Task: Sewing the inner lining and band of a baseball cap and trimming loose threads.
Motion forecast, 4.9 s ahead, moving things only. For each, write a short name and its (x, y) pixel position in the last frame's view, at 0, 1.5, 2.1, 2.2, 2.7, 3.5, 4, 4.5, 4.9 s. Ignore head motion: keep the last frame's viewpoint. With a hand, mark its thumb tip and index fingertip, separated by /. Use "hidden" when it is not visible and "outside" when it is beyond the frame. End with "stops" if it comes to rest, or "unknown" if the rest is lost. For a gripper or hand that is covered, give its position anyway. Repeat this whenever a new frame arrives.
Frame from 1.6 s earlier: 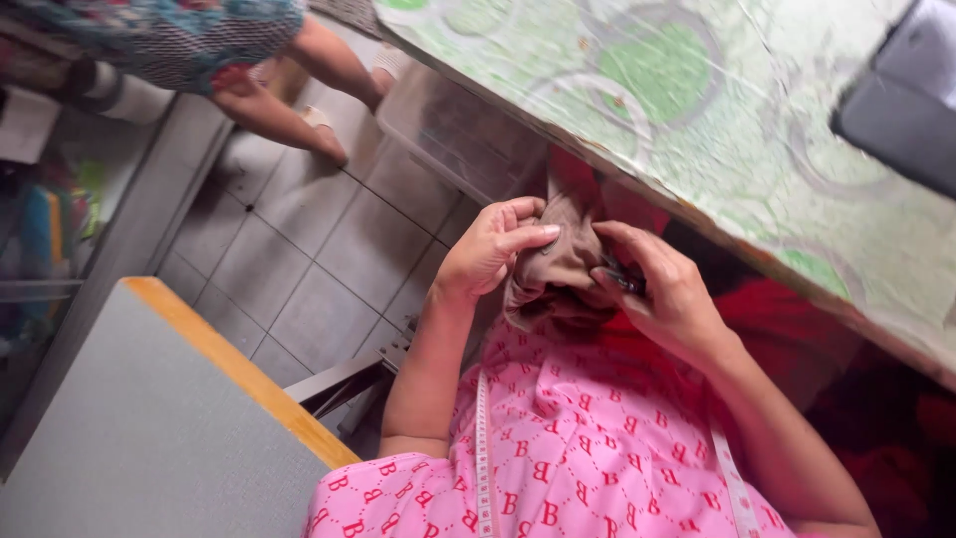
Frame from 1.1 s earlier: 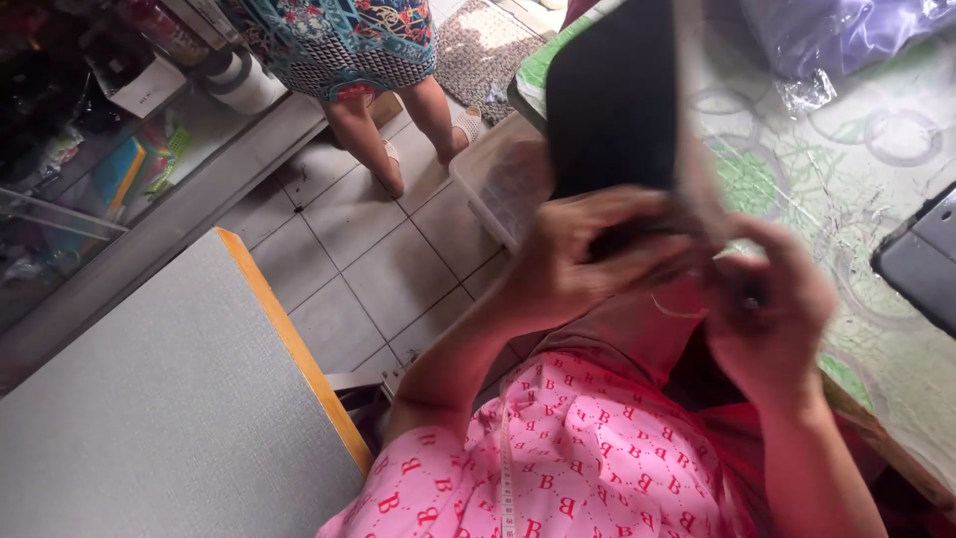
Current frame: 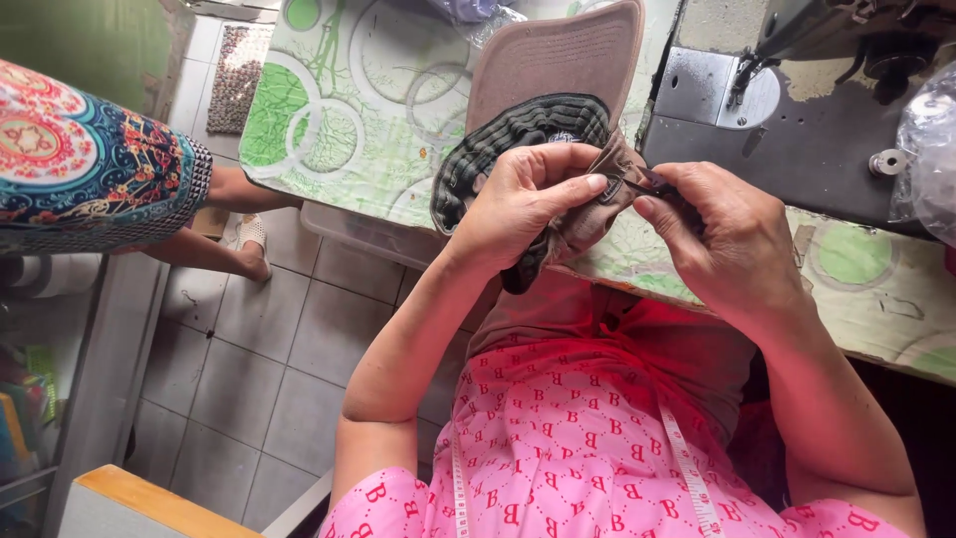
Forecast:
brown baseball cap: (545, 134) (541, 133) (547, 132) (549, 131) (564, 139) (564, 141) (566, 140) (564, 139) (575, 133)
black thread snips: (665, 193) (658, 192) (661, 202) (667, 204) (692, 197) (684, 213) (680, 210) (673, 203) (684, 200)
left hand: (605, 179)/(622, 166) (606, 188)/(615, 173) (613, 184)/(625, 186) (618, 188)/(632, 185) (639, 188)/(641, 198) (637, 201)/(644, 192) (636, 199)/(645, 192) (637, 199)/(646, 193) (644, 183)/(653, 181)
right hand: (639, 202)/(649, 176) (641, 203)/(646, 179) (633, 203)/(636, 197) (637, 205)/(634, 205) (667, 197)/(668, 201) (669, 221)/(669, 198) (669, 220)/(667, 197) (669, 218)/(669, 202) (668, 215)/(666, 216)

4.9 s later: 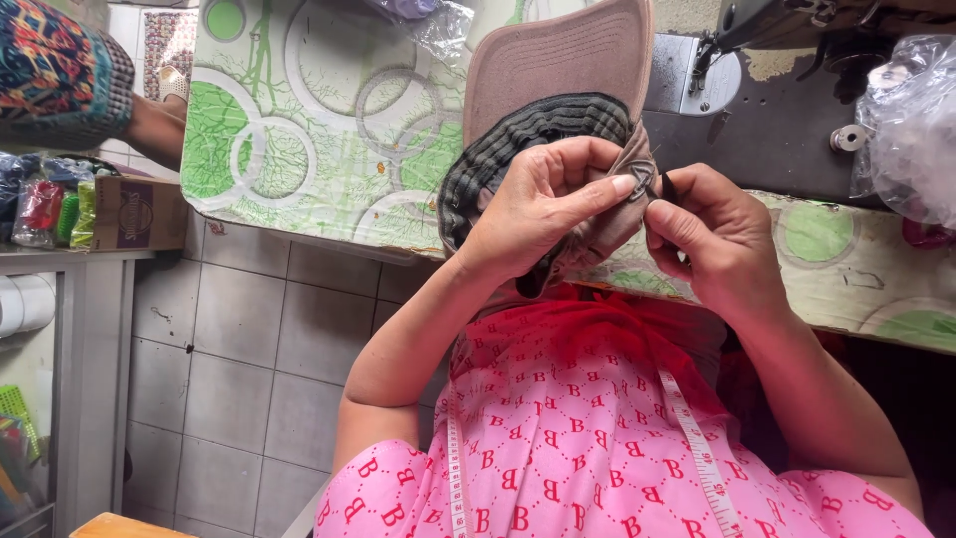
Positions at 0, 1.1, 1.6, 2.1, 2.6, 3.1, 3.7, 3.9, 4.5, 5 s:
brown baseball cap: (553, 131) (566, 136) (571, 137) (570, 137) (572, 138) (572, 135) (579, 137) (579, 138) (587, 136) (590, 137)
black thread snips: (669, 191) (686, 215) (696, 216) (689, 229) (686, 225) (678, 213) (689, 226) (689, 226) (712, 200) (686, 233)
left hand: (629, 183)/(638, 178) (645, 203)/(655, 179) (646, 198)/(658, 179) (638, 209)/(660, 183) (641, 213)/(664, 183) (641, 207)/(660, 179) (648, 216)/(671, 169) (647, 217)/(671, 169) (655, 218)/(681, 178) (649, 225)/(674, 167)
right hand: (654, 208)/(651, 208) (673, 223)/(674, 198) (664, 225)/(662, 204) (672, 238)/(676, 215) (671, 231)/(675, 215) (659, 227)/(654, 220) (677, 234)/(681, 217) (679, 231)/(683, 215) (692, 217)/(690, 223) (680, 241)/(683, 225)

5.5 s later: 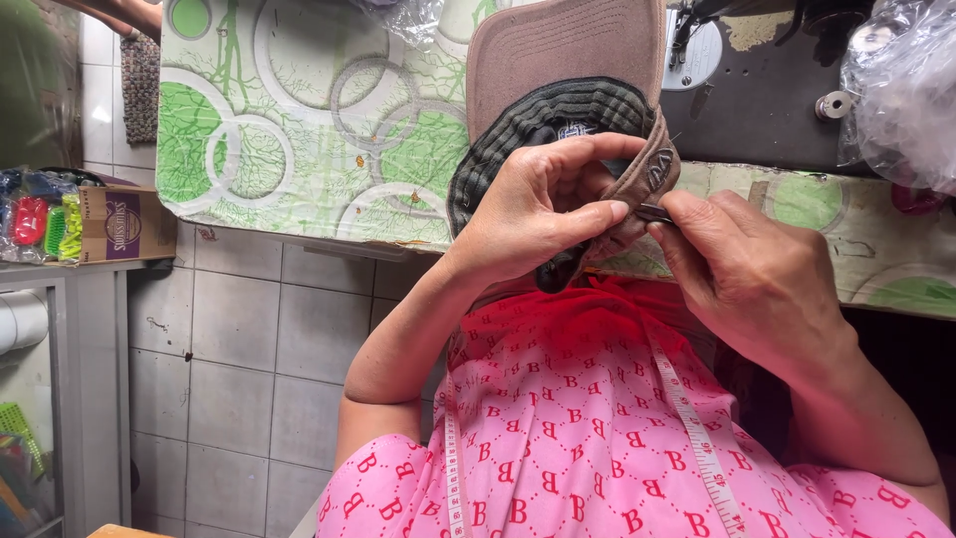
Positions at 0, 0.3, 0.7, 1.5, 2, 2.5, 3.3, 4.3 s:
brown baseball cap: (565, 124) (565, 121) (555, 124) (544, 131) (565, 122) (559, 118) (558, 121) (569, 126)
black thread snips: (662, 215) (667, 206) (714, 181) (688, 102) (699, 191) (670, 184) (670, 186) (703, 198)
left hand: (628, 209)/(651, 152) (630, 204)/(647, 149) (605, 246)/(616, 149) (591, 212)/(617, 184) (624, 183)/(644, 165) (615, 188)/(623, 150) (613, 184)/(627, 152) (619, 193)/(637, 173)
right hand: (661, 224)/(657, 204) (650, 220)/(649, 215) (659, 189)/(691, 160) (618, 127)/(663, 100) (664, 198)/(676, 175) (653, 195)/(663, 176) (652, 194)/(658, 169) (676, 204)/(684, 194)

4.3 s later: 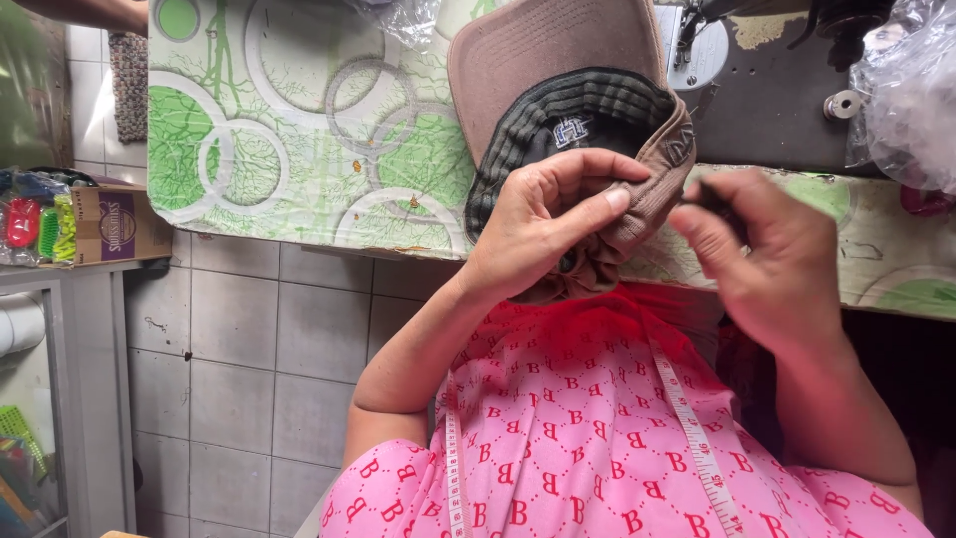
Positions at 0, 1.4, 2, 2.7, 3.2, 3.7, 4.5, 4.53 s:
black thread snips: (711, 202) (695, 200) (729, 130) (694, 185) (665, 187) (658, 189) (670, 202) (669, 203)
left hand: (627, 200)/(644, 177) (633, 203)/(641, 184) (622, 203)/(621, 179) (623, 179)/(642, 163) (626, 187)/(639, 162) (622, 189)/(636, 165) (627, 195)/(645, 170) (627, 196)/(646, 170)
right hand: (684, 208)/(691, 197) (684, 186)/(676, 207) (658, 171)/(708, 144) (669, 192)/(681, 175) (659, 199)/(668, 183) (646, 197)/(654, 188) (662, 214)/(675, 207) (662, 214)/(676, 209)

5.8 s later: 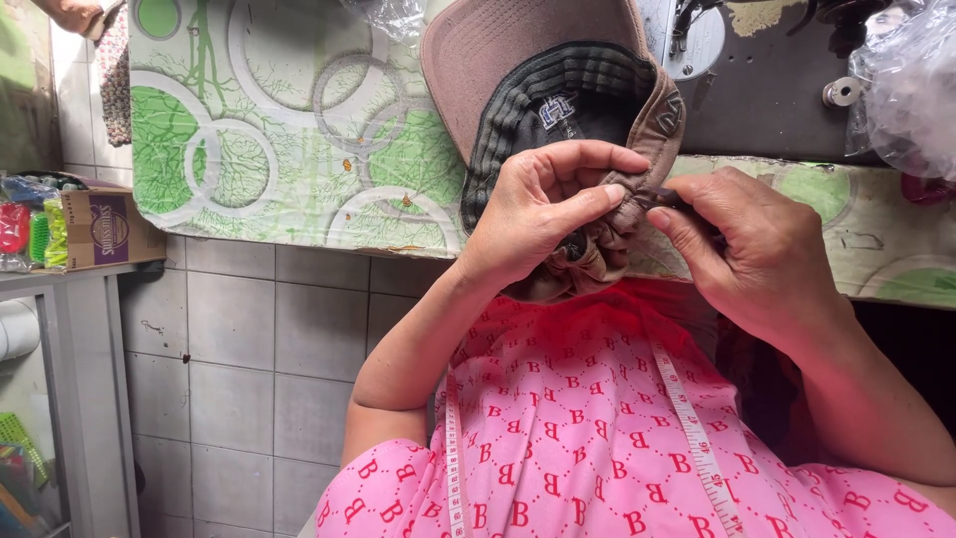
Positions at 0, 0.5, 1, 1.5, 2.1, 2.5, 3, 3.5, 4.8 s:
brown baseball cap: (557, 123) (570, 131) (560, 128) (565, 133) (550, 146) stops
black thread snips: (672, 200) (742, 189) (670, 161) (655, 222) (644, 242) (616, 246) (610, 246) (659, 217) (611, 247)
left hand: (623, 192)/(642, 165) (622, 215)/(635, 187) (558, 219)/(565, 189) (570, 250)/(569, 261) (568, 280)/(575, 275) (569, 288)/(573, 280) (570, 290)/(574, 284) (571, 281)/(573, 287) (571, 291)/(578, 281)
right hand: (657, 209)/(658, 197) (648, 185)/(673, 117) (626, 206)/(631, 184) (644, 204)/(620, 188) (619, 270)/(628, 230) (605, 266)/(623, 245) (604, 261)/(627, 250) (636, 240)/(643, 243) (603, 261)/(620, 250)

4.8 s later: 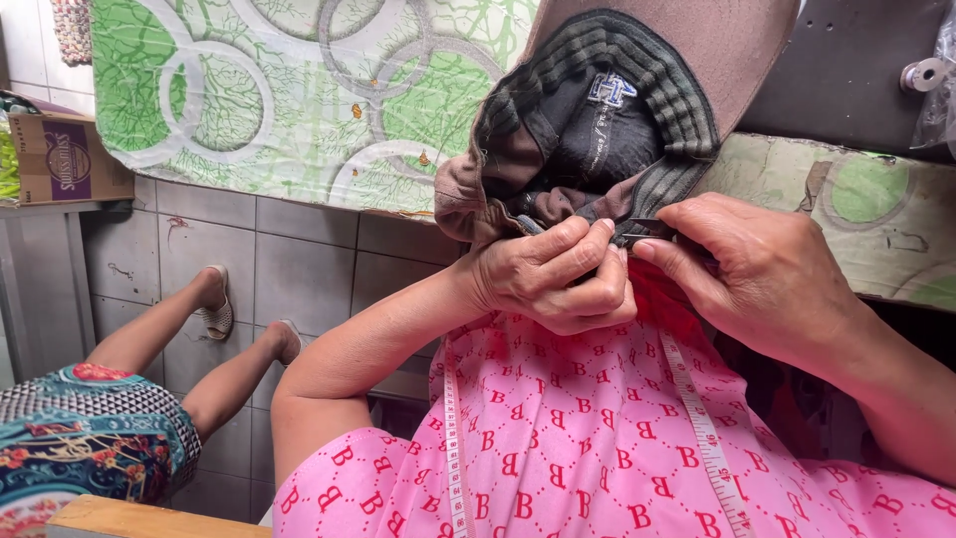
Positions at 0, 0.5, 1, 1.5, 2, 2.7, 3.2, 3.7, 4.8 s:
brown baseball cap: (609, 108) (607, 110) (612, 112) (564, 78) (534, 101) (572, 159) (575, 174) (566, 177) (614, 165)
black thread snips: (654, 230) (673, 231) (750, 202) (718, 155) (519, 297) (580, 36) (617, 79) (608, 97) (622, 84)
left hand: (615, 279)/(620, 267) (617, 262)/(615, 270) (617, 276)/(619, 279) (504, 148)/(510, 155) (400, 128)/(403, 73) (476, 114)/(481, 91) (483, 123)/(480, 92) (509, 128)/(477, 97) (492, 131)/(486, 139)
right hand: (644, 245)/(663, 234) (648, 236)/(660, 231) (672, 217)/(703, 177) (680, 174)/(678, 133) (541, 269)/(498, 237) (551, 67)/(532, 23) (546, 110)/(575, 45) (538, 114)/(555, 50) (555, 111)/(582, 46)

